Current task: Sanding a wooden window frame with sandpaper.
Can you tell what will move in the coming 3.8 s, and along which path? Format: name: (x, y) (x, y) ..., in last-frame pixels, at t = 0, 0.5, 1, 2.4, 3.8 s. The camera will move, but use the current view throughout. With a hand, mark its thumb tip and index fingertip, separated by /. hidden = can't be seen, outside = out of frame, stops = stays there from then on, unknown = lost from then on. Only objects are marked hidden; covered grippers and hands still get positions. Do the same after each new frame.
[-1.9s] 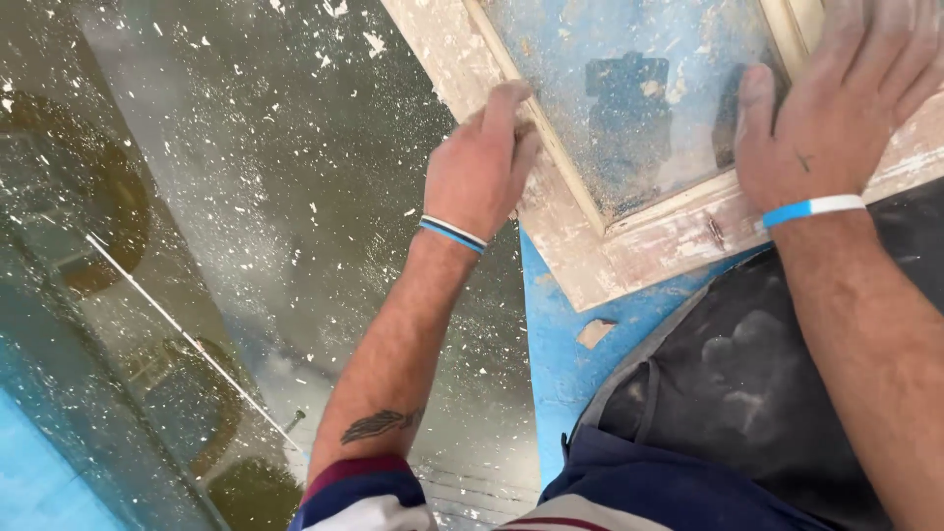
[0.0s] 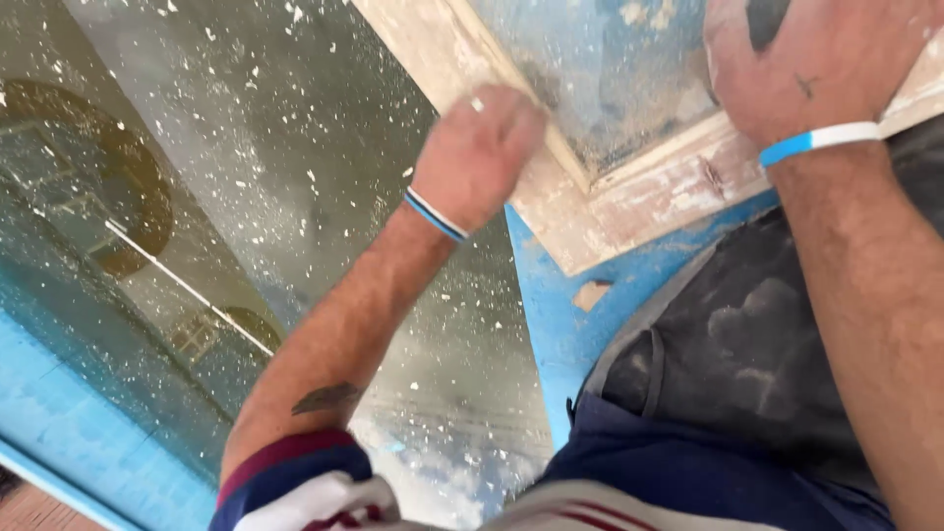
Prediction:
left hand: (524, 126)/(535, 116) (491, 109)/(506, 93) (495, 95)/(498, 93) (645, 285)/(649, 280) outside

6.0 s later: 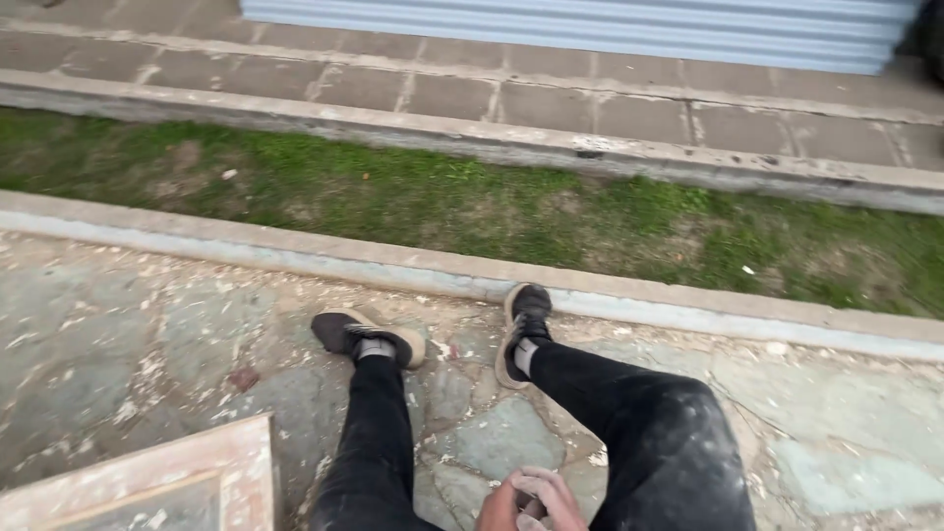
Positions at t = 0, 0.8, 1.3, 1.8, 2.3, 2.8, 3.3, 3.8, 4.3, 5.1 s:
small folded piece of sandpaper: (531, 504) hidden hidden outside outside outside outside outside outside outside
left hand: (531, 503)/(535, 486) outside unknown

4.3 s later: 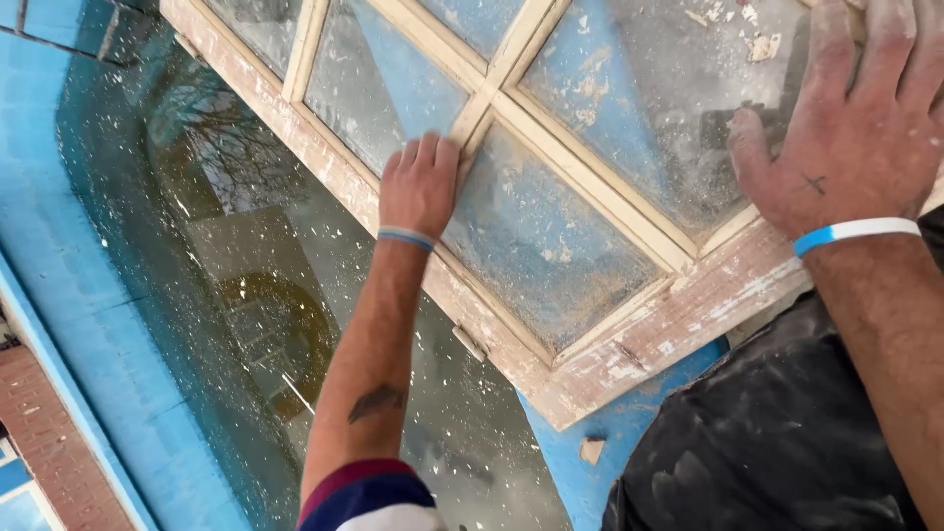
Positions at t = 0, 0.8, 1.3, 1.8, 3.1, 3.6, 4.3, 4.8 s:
small folded piece of sandpaper: (462, 177) (440, 219) (453, 185) hidden hidden hidden hidden hidden
left hand: (467, 162)/(447, 168) (447, 202)/(428, 211) (455, 190)/(436, 196) (471, 151)/(454, 162) (464, 180)/(451, 187) (482, 161)/(472, 167) stops
right hand: (758, 114)/(834, 9) (739, 120)/(812, 33) (733, 135)/(803, 35) (730, 133)/(809, 35) (748, 124)/(833, 18) (736, 136)/(818, 40) (742, 129)/(830, 31) (757, 137)/(833, 39)

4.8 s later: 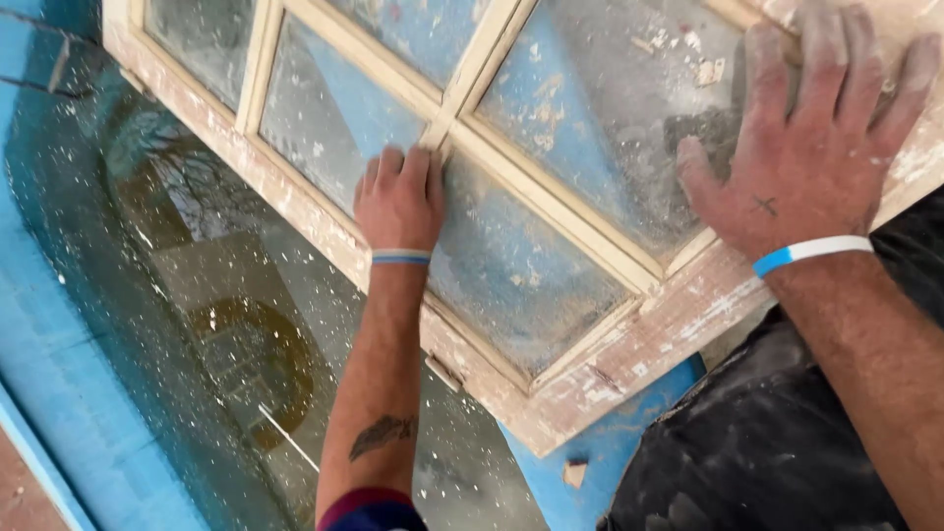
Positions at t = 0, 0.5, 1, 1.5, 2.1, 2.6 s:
small folded piece of sandpaper: hidden (441, 274) (461, 289) (382, 255) (375, 251) (365, 258)
left hand: (429, 149)/(420, 166) (439, 278)/(447, 291) (448, 292)/(450, 294) (340, 285)/(329, 276) (359, 272)/(328, 272) (350, 271)/(323, 273)
right hand: (698, 127)/(765, 29) (651, 211)/(665, 153) (468, 293)/(472, 276) (388, 254)/(381, 246) (379, 254)/(390, 243) (364, 251)/(376, 247)

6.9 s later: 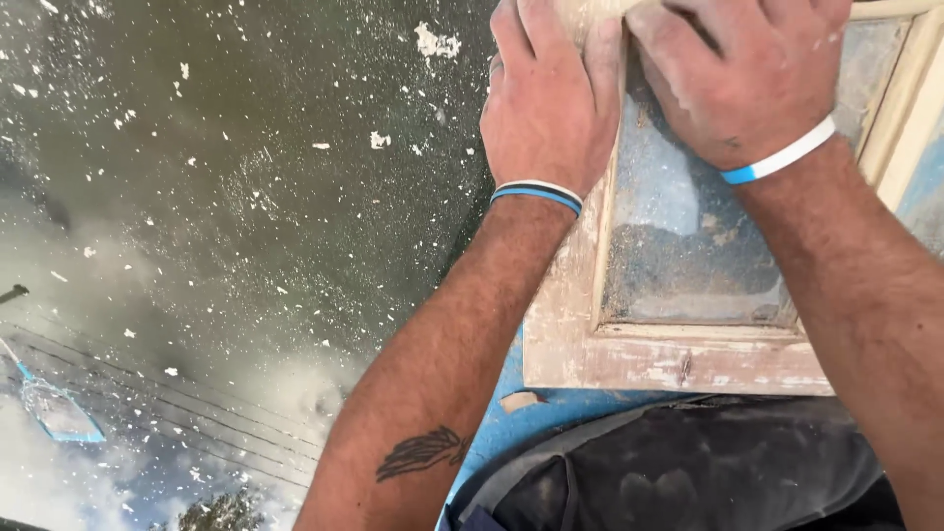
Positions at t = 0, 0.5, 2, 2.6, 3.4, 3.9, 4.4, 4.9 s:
small folded piece of sandpaper: hidden hidden (657, 25) (644, 22) (645, 30) stops
left hand: (610, 27)/outside (605, 21)/outside (616, 24)/outside (614, 22)/outside (608, 31)/outside (608, 33)/outside (590, 33)/outside (590, 39)/(531, 0)
right hand: (649, 12)/(653, 7) (690, 8)/(712, 16) (669, 31)/(682, 32) (649, 17)/(671, 34) (665, 21)/(690, 25) (658, 30)/(683, 32) (663, 27)/(695, 40) (661, 28)/(697, 27)

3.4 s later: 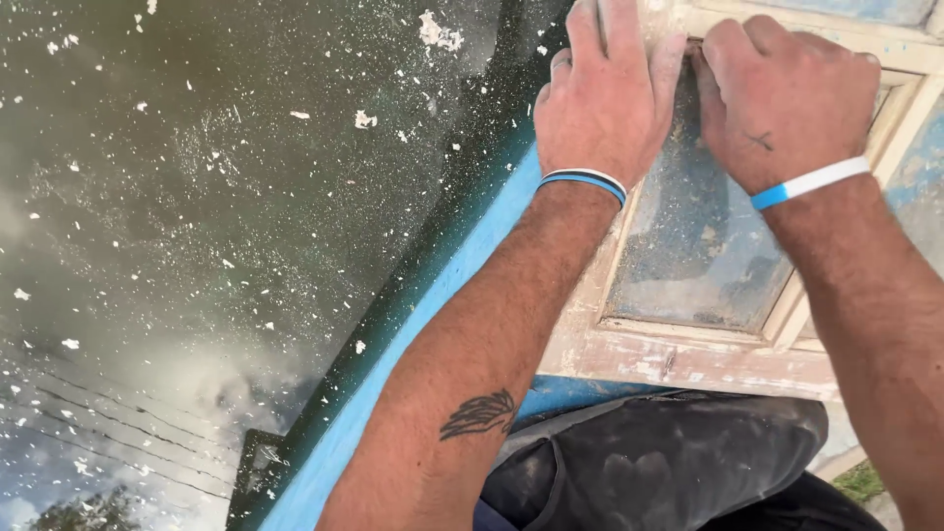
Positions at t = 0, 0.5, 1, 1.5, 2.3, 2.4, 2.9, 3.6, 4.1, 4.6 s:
small folded piece of sandpaper: (693, 49) (687, 51) (692, 45) (689, 51) (710, 55) (741, 64) (754, 141) (773, 252) (751, 214) outside
left hand: (668, 42)/outside (668, 45)/outside (654, 41)/outside (650, 47)/outside (652, 28)/outside (647, 30)/outside (646, 26)/outside (746, 167)/(740, 80) (783, 213)/(770, 195) outside
right hand: (714, 44)/(738, 53) (707, 51)/(730, 58) (708, 49)/(737, 69) (708, 50)/(742, 56) (786, 21)/(761, 32) (807, 26)/(791, 27) (759, 14)/(765, 35) (779, 255)/(759, 262) (710, 270)/(737, 244) (814, 201)/(929, 160)

